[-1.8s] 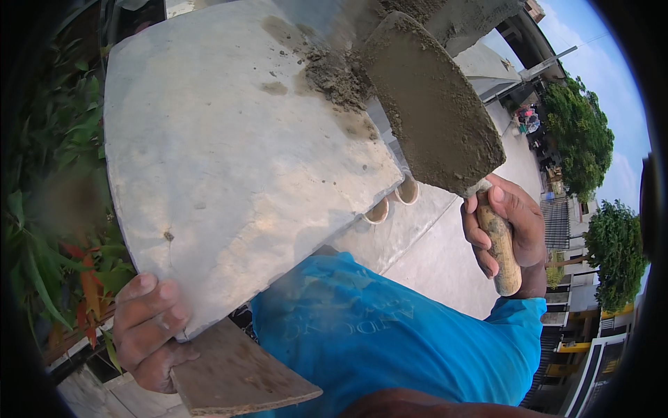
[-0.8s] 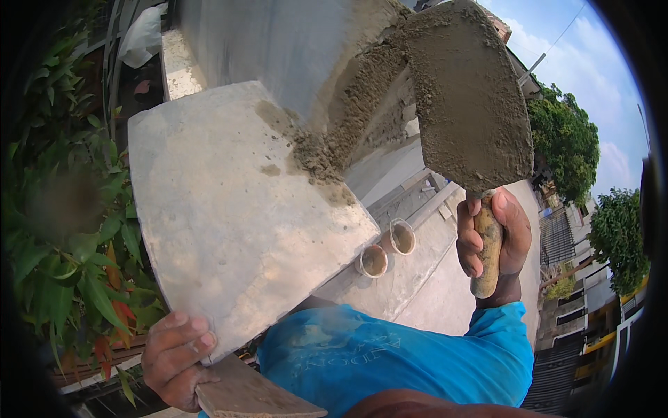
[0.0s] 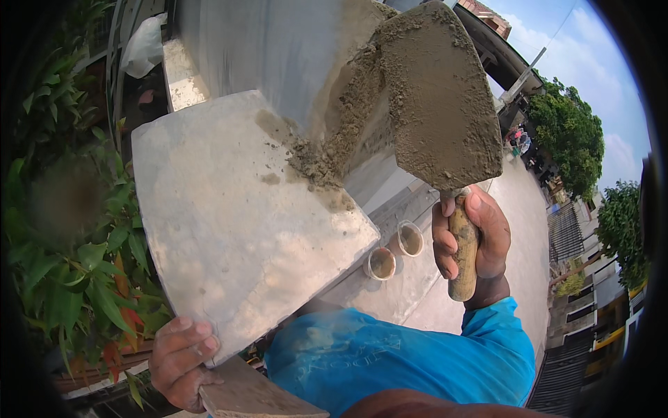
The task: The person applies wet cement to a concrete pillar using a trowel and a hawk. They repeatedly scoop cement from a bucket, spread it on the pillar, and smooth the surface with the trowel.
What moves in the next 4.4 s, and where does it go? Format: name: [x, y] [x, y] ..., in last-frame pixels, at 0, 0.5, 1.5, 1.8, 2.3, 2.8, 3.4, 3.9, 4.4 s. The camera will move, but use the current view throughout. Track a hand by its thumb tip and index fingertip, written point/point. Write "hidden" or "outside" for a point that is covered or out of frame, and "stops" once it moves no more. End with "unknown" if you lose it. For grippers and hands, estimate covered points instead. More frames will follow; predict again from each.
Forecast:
steel trowel with wooden handle: [447, 131] [454, 131] [441, 142] [436, 150] [409, 158] [414, 162] [411, 170] [420, 183] [415, 179]
left hand: outside/[202, 378] outside/[203, 376] [232, 378]/[209, 380] [228, 380]/[208, 383] [234, 389]/[206, 383] [233, 385]/[209, 381] [232, 380]/[211, 388] [237, 377]/[214, 385] [237, 375]/[215, 382]
right hand: [476, 191]/[443, 207] [475, 191]/[440, 207] [451, 203]/[419, 219] [455, 209]/[422, 223] [437, 208]/[407, 227] [433, 215]/[406, 230] [436, 217]/[413, 236] [445, 229]/[425, 247] [442, 222]/[420, 243]

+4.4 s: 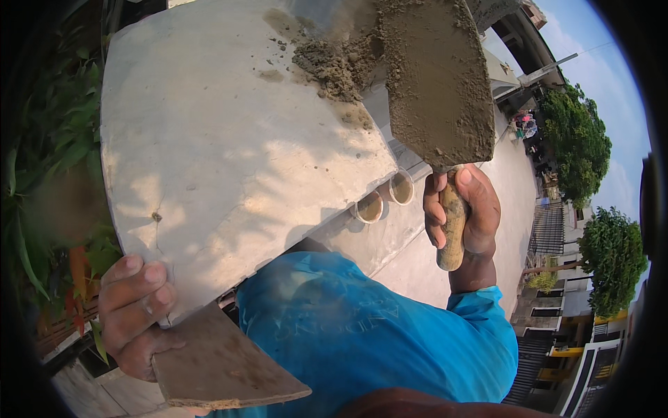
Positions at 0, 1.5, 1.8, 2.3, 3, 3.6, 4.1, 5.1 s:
steel trowel with wooden handle: [441, 110] [466, 111] [479, 93] [366, 115] [315, 98] [395, 192] [468, 214] [507, 165]
brown tile piece (hawk): [221, 366] [224, 361] [218, 362] [215, 362] [212, 363] [214, 360] [148, 331] [193, 361]
left hand: [194, 327]/[170, 335] [200, 325]/[178, 332] [196, 333]/[172, 332] [194, 340]/[162, 328] [188, 370]/[154, 328] outside/[154, 329] [78, 328]/[72, 295] [167, 409]/[145, 330]
right hand: [466, 167]/[434, 186] [499, 165]/[462, 183] [501, 160]/[461, 176] [483, 188]/[451, 191] [360, 152]/[385, 156] [476, 290]/[474, 232] [481, 241]/[484, 233] [526, 250]/[509, 216]

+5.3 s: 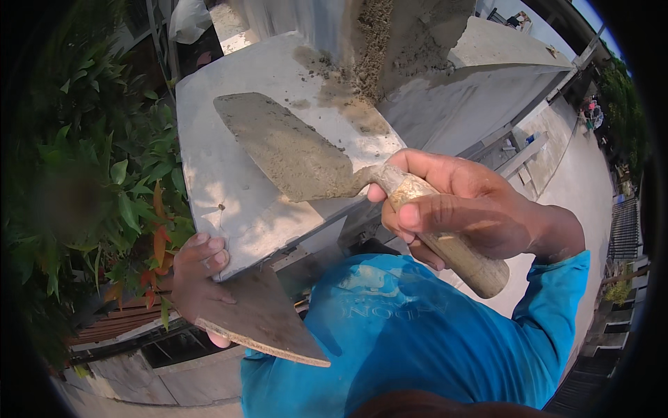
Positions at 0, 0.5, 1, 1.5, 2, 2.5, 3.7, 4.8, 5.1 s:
steel trowel with wooden handle: [313, 165] [288, 71] [339, 117] [351, 199] [330, 105] [543, 193] [469, 69] [456, 65] [472, 72]
left hand: [207, 358]/[224, 287] [210, 362]/[221, 294] [202, 339]/[212, 277] [216, 369]/[227, 298] [220, 354]/[226, 295] [228, 363]/[229, 293] [219, 355]/[235, 288] [236, 363]/[236, 295] [237, 363]/[236, 297]
right hand: [392, 210]/[374, 199] [247, 81]/[246, 112] [376, 177]/[327, 176] [461, 239]/[429, 237] [364, 128]/[368, 148] [544, 271]/[530, 250] [459, 152]/[462, 127] [439, 142]/[449, 118] [443, 150]/[456, 128]

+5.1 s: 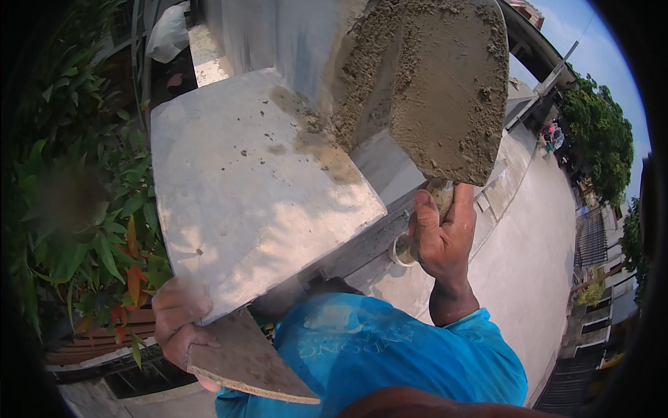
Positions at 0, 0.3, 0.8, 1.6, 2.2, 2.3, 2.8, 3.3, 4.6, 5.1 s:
steel trowel with wooden handle: [447, 120] [425, 117] [406, 115] [408, 126] [409, 140] [435, 135] [339, 174] [318, 162] [447, 167] [417, 162]
left hand: [218, 405]/[209, 338] [221, 407]/[207, 339] [217, 399]/[206, 335] [215, 403]/[207, 338] [209, 403]/[206, 332] [209, 401]/[207, 333] [212, 405]/[205, 332] [215, 410]/[208, 342] [197, 400]/[199, 328] [228, 343]/[209, 332]
right hand: [413, 197]/[426, 175] [405, 197]/[418, 171] [398, 194]/[413, 171] [403, 201]/[416, 175] [433, 214]/[438, 191] [439, 213]/[442, 189] [434, 239]/[431, 184] [393, 208]/[374, 161] [479, 238]/[476, 202] [463, 222]/[463, 180]

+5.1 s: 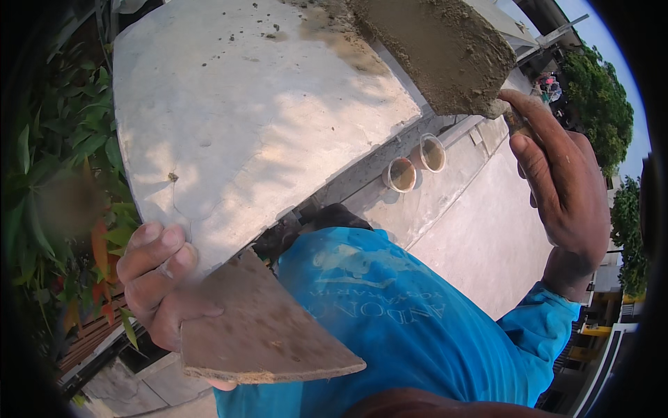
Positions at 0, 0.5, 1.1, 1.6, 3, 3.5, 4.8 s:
steel trowel with wooden handle: [454, 63] [464, 62] [291, 12] outside [302, 17] [525, 169] hidden
brown tile piece (hawk): [256, 329] [255, 326] [254, 324] [256, 328] [260, 322] [252, 309] [231, 297]
left hand: [225, 309]/[199, 296] [231, 323]/[200, 300] [221, 392]/[202, 294] [227, 404]/[202, 303] [234, 388]/[199, 295] [209, 377]/[187, 276] [143, 301]/[155, 289]
right hand: [512, 138]/[504, 93] [525, 131]/[514, 86] [418, 64]/[407, 82] [363, 1]/[337, 47] [331, 72]/[355, 51] [524, 244]/[508, 205] outside

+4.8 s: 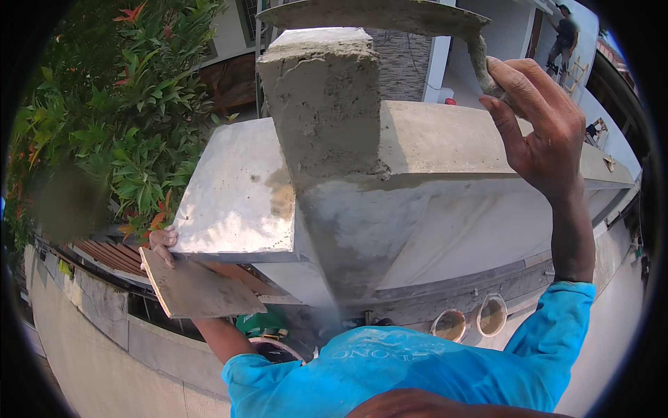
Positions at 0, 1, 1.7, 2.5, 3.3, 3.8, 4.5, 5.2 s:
steel trowel with wooden handle: [407, 17] [361, 60] [363, 58] [376, 50] [366, 38] [329, 11] [450, 35] [380, 61]
right hand: [486, 96]/[486, 66] [447, 122]/[439, 90] [453, 129]/[447, 95] [455, 119]/[451, 87] [448, 108]/[442, 76] [403, 8]/[414, 6] [492, 105]/[498, 81] [437, 114]/[450, 90]

